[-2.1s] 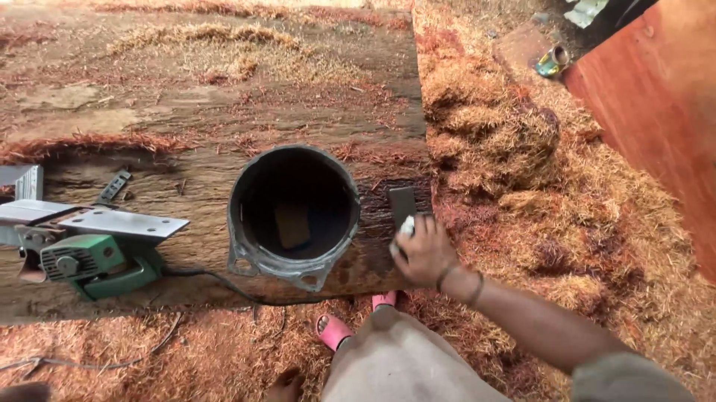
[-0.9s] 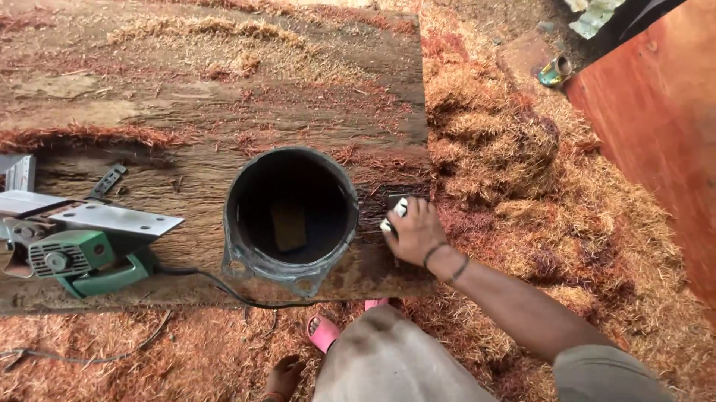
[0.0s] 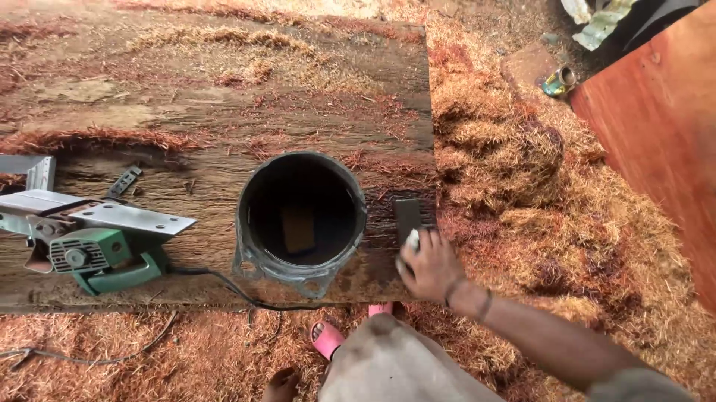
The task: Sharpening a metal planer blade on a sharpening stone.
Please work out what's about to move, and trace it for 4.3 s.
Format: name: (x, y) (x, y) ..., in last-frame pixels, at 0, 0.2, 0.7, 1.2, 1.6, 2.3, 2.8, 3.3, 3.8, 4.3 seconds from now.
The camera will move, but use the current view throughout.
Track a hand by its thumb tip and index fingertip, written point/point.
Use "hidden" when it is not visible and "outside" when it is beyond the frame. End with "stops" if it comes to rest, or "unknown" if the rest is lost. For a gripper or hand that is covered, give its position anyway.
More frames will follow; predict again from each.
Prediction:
metal planer blade: (409, 247) (408, 218) (415, 220) (424, 252) (427, 256) (431, 206) (495, 349) (518, 376) outside outside
left hand: (301, 369)/(296, 365) (303, 373)/(298, 369) (303, 377)/(298, 371) (302, 382)/(296, 374) (304, 383)/(300, 377) (303, 382)/(299, 375) (307, 382)/(303, 372) (311, 386)/(306, 378) stops
right hand: (399, 263)/(411, 255) (399, 233)/(408, 219) (408, 235)/(417, 219) (415, 266)/(421, 251) (418, 262)/(423, 245) (417, 208)/(424, 207) (551, 360)/(476, 335) outside/(496, 358) outside/(505, 384) outside/(505, 398)

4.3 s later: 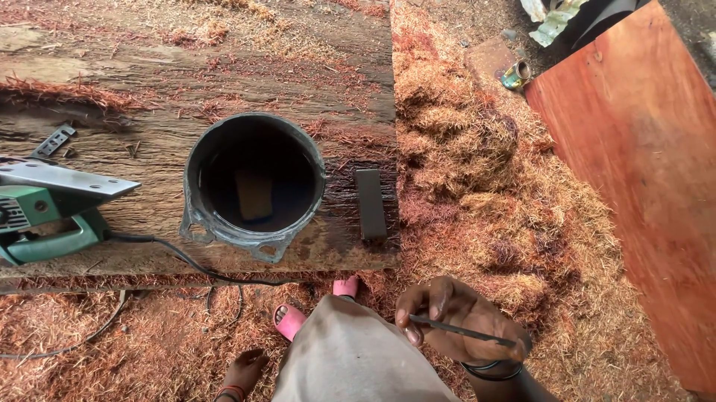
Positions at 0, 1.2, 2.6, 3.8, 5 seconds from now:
metal planer blade: (462, 331) (363, 198) (358, 188) (353, 198) (362, 234)
left hand: (268, 356)/(263, 350) (282, 353)/(276, 346) (256, 365)/(251, 360) (249, 365)/(246, 361) (249, 367)/(244, 361)
right hand: (522, 351)/(439, 315) (352, 217)/(369, 191) (348, 205)/(365, 187) (344, 217)/(359, 198) (349, 240)/(362, 220)

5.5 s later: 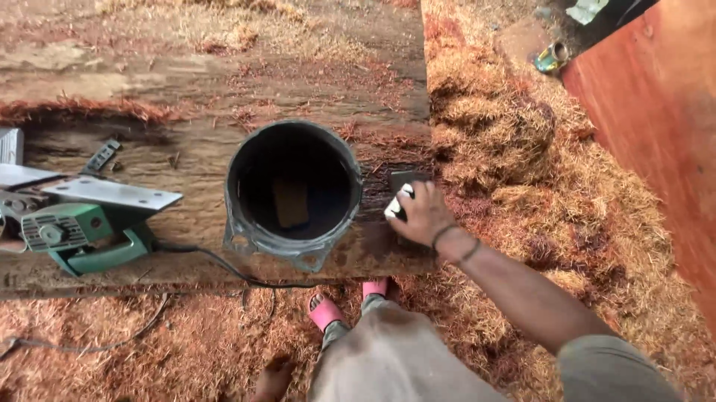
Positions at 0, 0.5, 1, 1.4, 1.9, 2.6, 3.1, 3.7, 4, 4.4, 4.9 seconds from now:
metal planer blade: (399, 201) (397, 208) (405, 227) (410, 209) (402, 190) (396, 183) (400, 217) (394, 184) (406, 199) (409, 183) (407, 194)
left hand: (295, 358)/(291, 353) (294, 360)/(289, 353) (293, 362)/(292, 354) (297, 374)/(299, 366) (295, 369)/(293, 364) (294, 365)/(291, 360) (288, 363)/(285, 356) (290, 365)/(284, 360) (294, 363)/(291, 355) (293, 364)/(289, 360) (292, 362)/(290, 353)
right hand: (391, 219)/(402, 202) (387, 226)/(401, 203) (394, 247)/(405, 222) (398, 231)/(408, 214) (392, 210)/(408, 192) (387, 208)/(402, 185) (390, 232)/(401, 210) (385, 206)/(399, 186) (394, 224)/(408, 202) (397, 208)/(412, 186) (398, 211)/(414, 195)

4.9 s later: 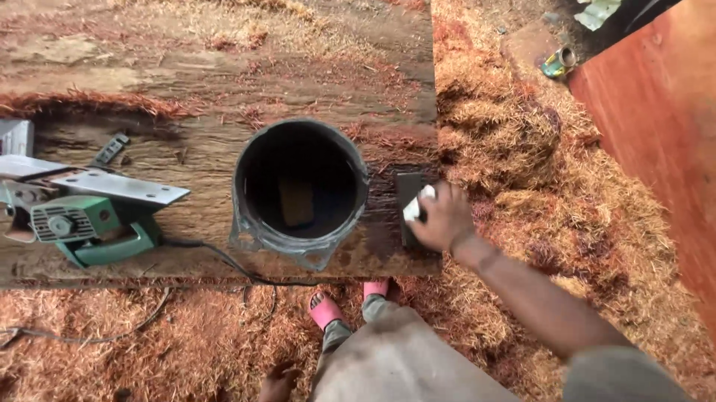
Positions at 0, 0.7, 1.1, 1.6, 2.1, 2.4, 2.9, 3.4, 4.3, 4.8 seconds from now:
metal planer blade: (418, 203) (420, 186) (421, 199) (426, 229) (422, 185) (425, 203) (418, 183) (414, 231) (408, 202) (405, 216)
left hand: (299, 366)/(297, 357) (301, 362)/(300, 353) (301, 360)/(299, 353) (299, 353)/(299, 348) (305, 352)/(303, 344) (304, 351)/(303, 343) (304, 343)/(305, 336) (307, 345)/(306, 336) (301, 357)/(298, 353) (301, 356)/(296, 351)
right hand: (409, 219)/(425, 205) (412, 205)/(428, 192) (411, 215)/(428, 203) (416, 241)/(429, 222) (411, 206)/(430, 195) (413, 216)/(429, 203) (408, 201)/(427, 190) (403, 242)/(417, 222) (397, 217)/(411, 203) (398, 239)/(412, 222)

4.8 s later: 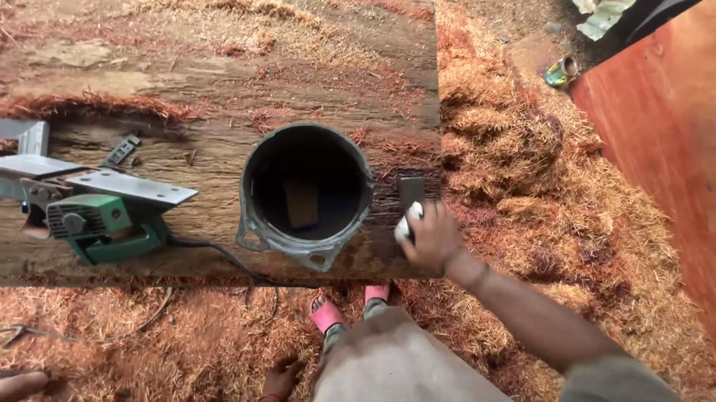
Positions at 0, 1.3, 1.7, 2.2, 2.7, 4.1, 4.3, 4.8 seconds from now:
metal planer blade: (408, 221) (426, 195) (426, 193) (420, 229) (415, 222) (425, 243) (425, 195) (427, 233)
right hand: (401, 243)/(415, 227) (415, 213)/(428, 199) (416, 211)/(433, 197) (410, 245)/(425, 229) (405, 241)/(418, 225) (419, 252)/(429, 230) (415, 216)/(431, 201) (419, 241)/(432, 217)

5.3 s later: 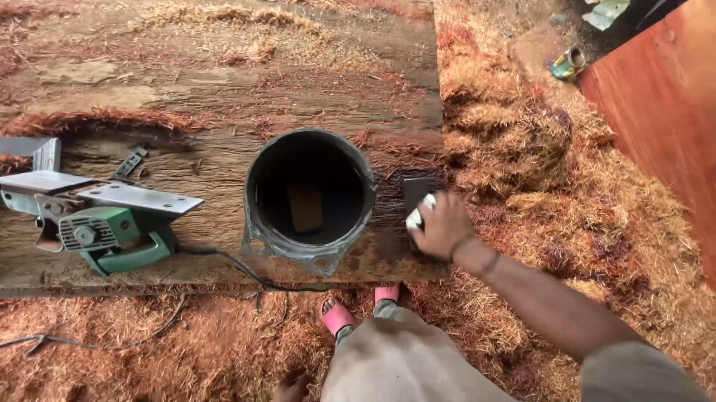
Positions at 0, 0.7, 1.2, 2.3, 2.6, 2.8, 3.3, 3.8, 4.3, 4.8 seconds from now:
metal planer blade: (421, 212) (417, 233) (416, 197) (421, 189) (418, 201) (419, 159) (450, 323) (446, 344) (453, 348) (448, 354)
left hand: (309, 371)/(306, 366) (310, 370)/(307, 364) (310, 371)/(308, 365) (310, 366)/(305, 359) (324, 354)/(316, 346) (357, 349)/(353, 321) (409, 358)/(407, 305) (412, 359)/(421, 339) (417, 371)/(422, 349) (424, 371)/(432, 353)
right hand: (412, 237)/(424, 215) (408, 254)/(419, 234) (407, 215)/(422, 203) (412, 205)/(429, 193) (412, 218)/(428, 202) (409, 164)/(426, 157) (494, 314)/(430, 312) (501, 336)/(432, 326) (513, 341)/(424, 315) (501, 353)/(412, 303)

